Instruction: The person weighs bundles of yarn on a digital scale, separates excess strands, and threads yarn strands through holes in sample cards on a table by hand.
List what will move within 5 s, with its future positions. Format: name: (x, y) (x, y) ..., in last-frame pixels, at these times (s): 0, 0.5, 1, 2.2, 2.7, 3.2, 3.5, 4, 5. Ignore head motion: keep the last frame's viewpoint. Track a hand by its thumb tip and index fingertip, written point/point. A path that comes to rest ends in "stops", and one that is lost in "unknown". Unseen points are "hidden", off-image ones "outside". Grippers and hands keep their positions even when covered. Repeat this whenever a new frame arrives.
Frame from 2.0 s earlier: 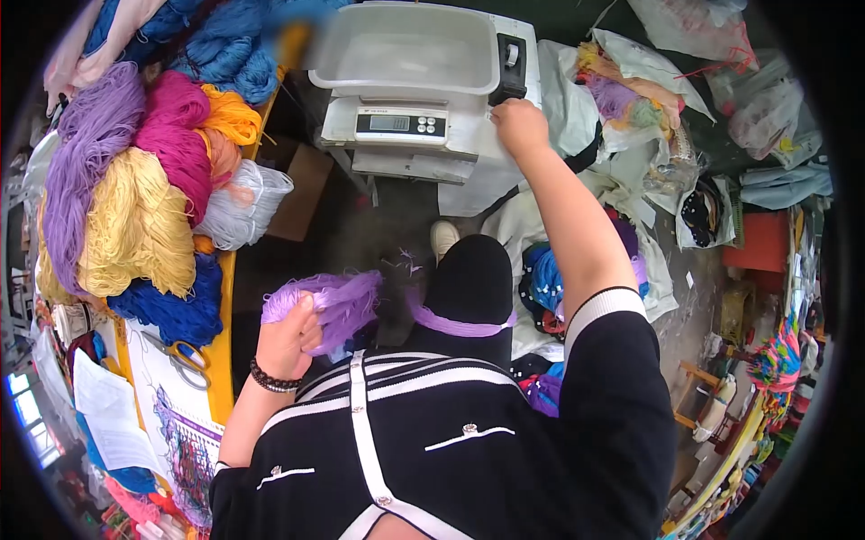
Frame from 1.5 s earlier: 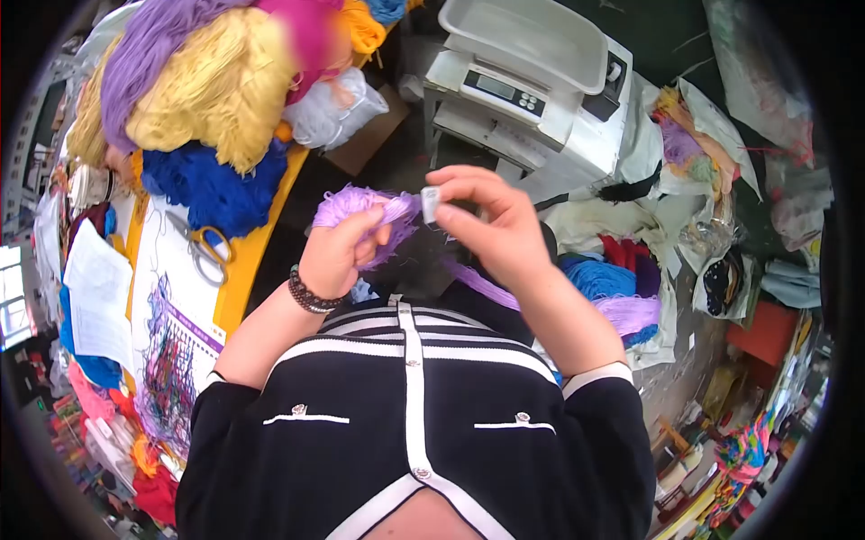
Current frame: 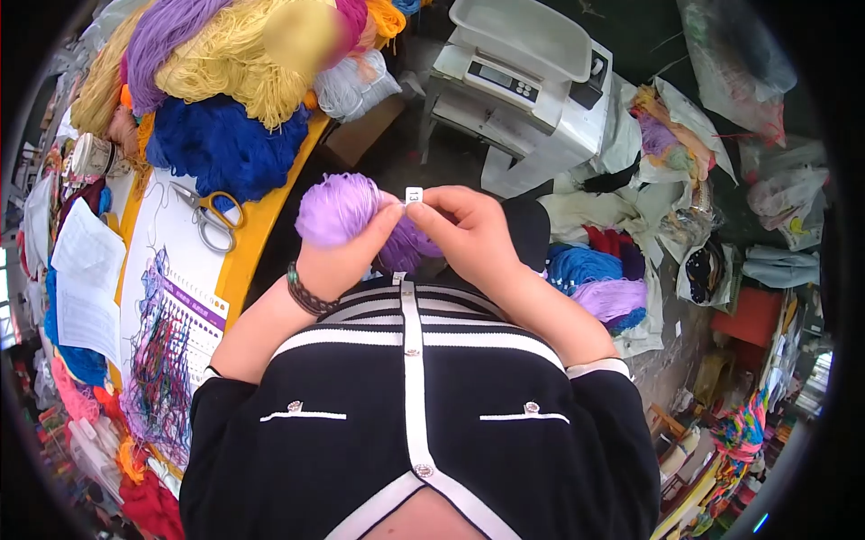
light purple yarn hank: (338, 209) (360, 201) (338, 204) (355, 196) (353, 198) (252, 198) (236, 202) (250, 218) (309, 201)
light purple yarn bundle: (408, 240) (396, 244) (493, 228) hidden hidden hidden hidden hidden hidden
light purple yarn bundle: hidden hidden hidden hidden hidden (591, 213) (634, 229) (704, 256) (573, 66)
small white label: (414, 196) (406, 212) (385, 215) hidden hidden hidden hidden hidden hidden
left hand: (397, 208)/(396, 211) (393, 218)/(392, 226) (359, 209)/(364, 217) (320, 160)/(364, 163) (380, 201)/(398, 182) (147, 177)/(154, 146) (122, 179)/(135, 157) (128, 143)/(148, 124) unknown
right hand: (412, 214)/(408, 207) (420, 215)/(418, 202) (594, 186)/(582, 180) (383, 195)/(368, 190) (378, 203)/(373, 208) (651, 213)/(642, 206) (735, 235)/(734, 242) (749, 221)/(744, 218) unknown

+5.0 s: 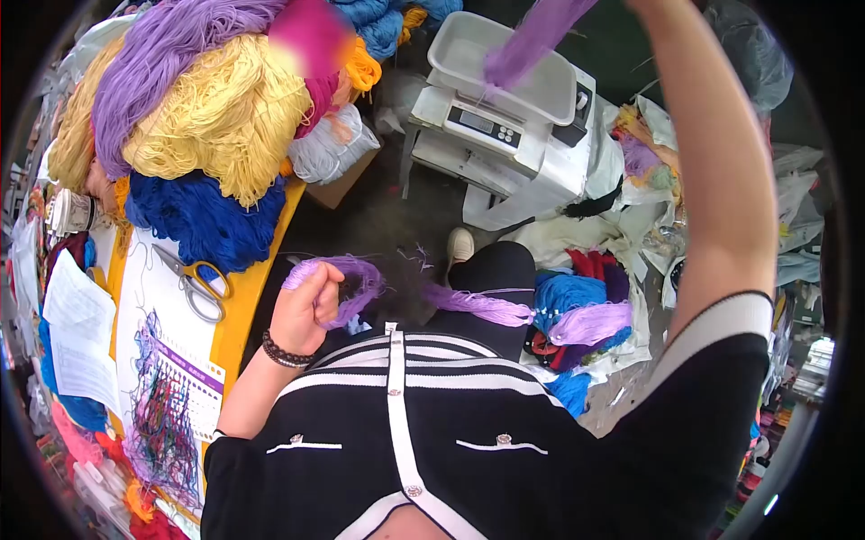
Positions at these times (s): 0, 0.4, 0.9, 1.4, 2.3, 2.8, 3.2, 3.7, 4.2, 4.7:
light purple yarn hank: (294, 282) (320, 277) (348, 270) (337, 289) (306, 267) (308, 296) (299, 318) (298, 330) (355, 295) (392, 266)
light purple yarn bundle: (561, 126) (490, 66) (500, 85) (500, 85) (486, 82) (378, 247) (328, 360) (367, 350) (397, 359) (482, 269)

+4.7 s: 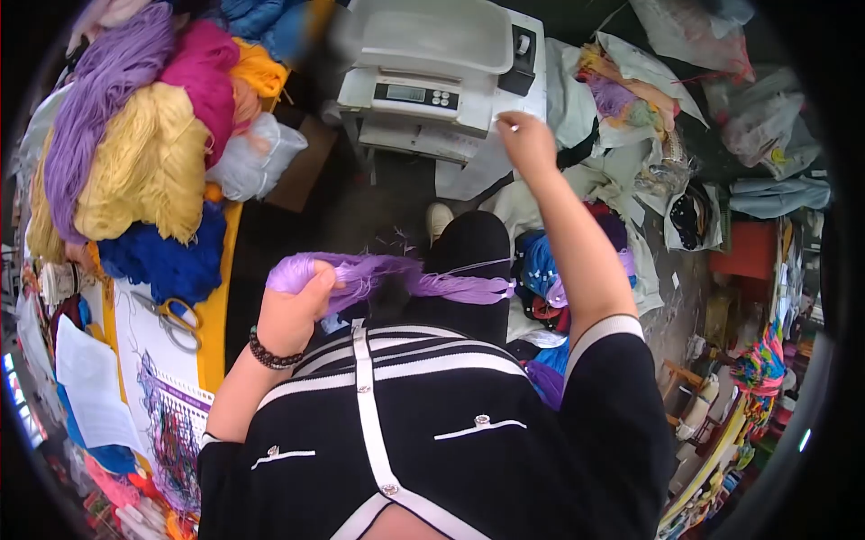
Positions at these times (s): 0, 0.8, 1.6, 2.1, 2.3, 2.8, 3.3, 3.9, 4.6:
light purple yarn hank: (311, 274) (312, 245) (246, 344) (217, 378) (223, 378) (233, 372) (246, 359) (237, 371) hidden
light purple yarn bundle: (376, 267) hidden hidden hidden hidden hidden hidden (276, 454) hidden
small white label: (511, 127) (501, 118) (293, 356) (265, 355) (257, 369) (270, 363) (280, 366) (292, 369) hidden
left hand: (331, 274)/(336, 284) (319, 236)/(330, 247) (276, 357)/(281, 359) (239, 382)/(251, 384) (249, 389)/(264, 390) (260, 388)/(262, 378) (271, 370)/(283, 372) (269, 390)/(273, 380) unknown
right hand: (497, 126)/(498, 120) (496, 120)/(497, 119) (304, 349)/(281, 346) (271, 361)/(273, 360) (268, 368)/(268, 367) (282, 357)/(281, 354) (282, 359)/(280, 350) (291, 343)/(285, 336) unknown

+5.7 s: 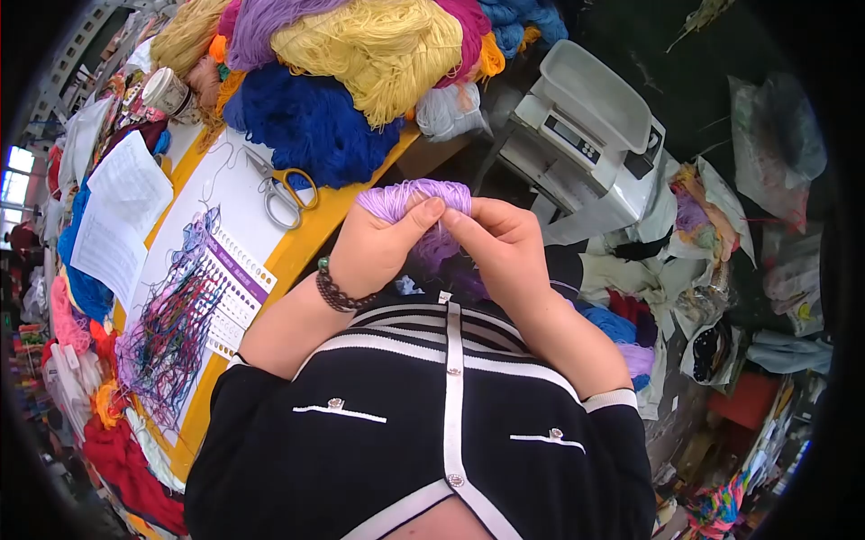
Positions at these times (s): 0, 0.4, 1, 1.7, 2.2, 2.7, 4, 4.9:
light purple yarn hank: (399, 200) (411, 200) (285, 191) (328, 176) (421, 183) (441, 184) (449, 205) (465, 185)
light purple yarn bundle: hidden (475, 189) (637, 280) (701, 274) (671, 110) (620, 86) (589, 104) (589, 104)
left hand: (435, 202)/(456, 207) (393, 173)/(415, 181) (186, 151)/(182, 138) (274, 70)/(311, 54) (453, 182)/(469, 196) (436, 178)/(452, 190) (477, 211)/(489, 204) (474, 185)/(485, 194)
right hand: (451, 218)/(436, 211) (495, 193)/(478, 192) (732, 289)/(729, 293) (770, 243)/(761, 250) unknown

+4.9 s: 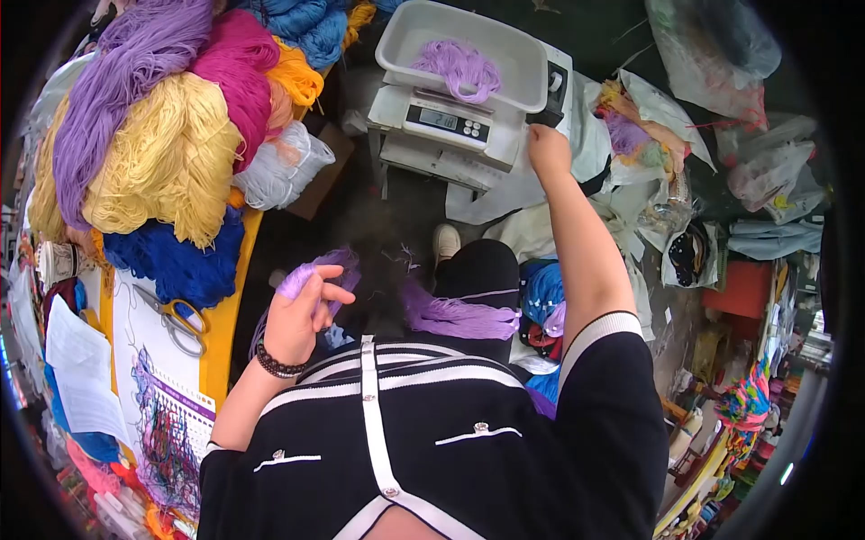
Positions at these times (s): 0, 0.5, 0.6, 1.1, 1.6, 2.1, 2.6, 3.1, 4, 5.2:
light purple yarn hank: (308, 277) (321, 265) (321, 267) (317, 273) (303, 280) (257, 315) (249, 385) (280, 400) (266, 395) (282, 383)
light purple yarn bundle: (459, 67) (459, 67) (459, 67) (459, 67) (446, 64) (378, 188) (354, 245) (337, 394) (348, 377) (365, 380)
small white label: hidden hidden hidden hidden (463, 56) (284, 244) (298, 285) (250, 393) (326, 382) (342, 384)
left hand: (316, 275)/(338, 271) (328, 264)/(347, 262) (330, 264)/(349, 262) (326, 273)/(345, 272) (319, 276)/(339, 273) (277, 320)/(292, 285) (224, 372)/(241, 337) (309, 405)/(328, 414) (315, 404)/(317, 394) (328, 391)/(333, 398)
right hand: (532, 132)/(532, 128) (533, 129)/(533, 125) (534, 129)/(533, 127) (533, 126)/(531, 124) (469, 99)/(469, 59) (303, 306)/(298, 239) (325, 343)/(316, 264) (335, 438)/(253, 411) (345, 396)/(341, 392) (353, 388)/(346, 373)

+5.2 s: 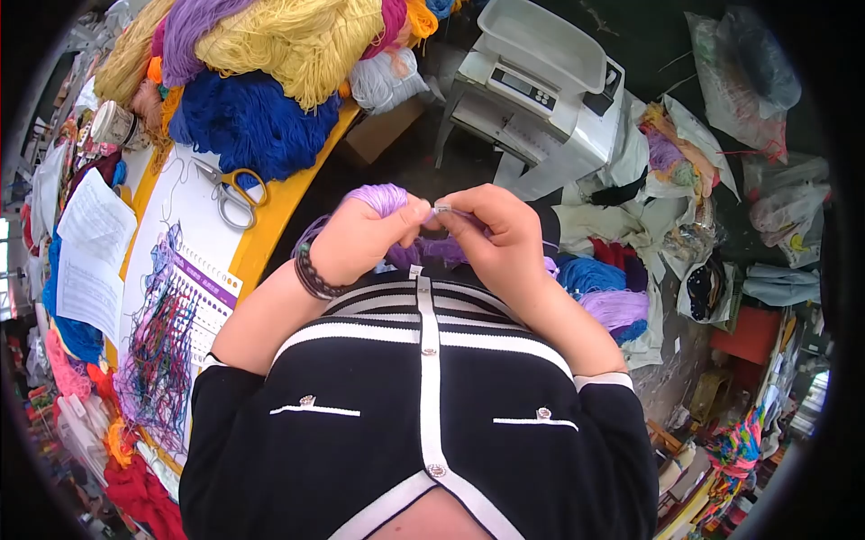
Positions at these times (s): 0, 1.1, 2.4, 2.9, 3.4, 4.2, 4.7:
light purple yarn hank: (378, 200) (374, 221) (401, 228) (419, 237) (405, 244) (210, 378) (212, 491)
light purple yarn bundle: hidden (595, 292) (674, 423) (557, 422) (627, 413) hidden hidden
light purple yarn bundle: (439, 248) (589, 272) hidden hidden hidden hidden hidden
small white label: (441, 211) (555, 258) hidden hidden hidden hidden hidden
left hand: (427, 212)/(424, 229) (356, 190)/(370, 196) (390, 152)/(400, 156) (397, 165)/(406, 171) (409, 221)/(424, 206) (172, 423)/(160, 400) (179, 496)/(170, 479)
right hand: (449, 218)/(447, 202) (676, 279)/(674, 274) (716, 460)/(721, 457) (495, 448)/(513, 448) (530, 243)/(526, 240) (311, 83)/(310, 91) (139, 264)/(143, 258)

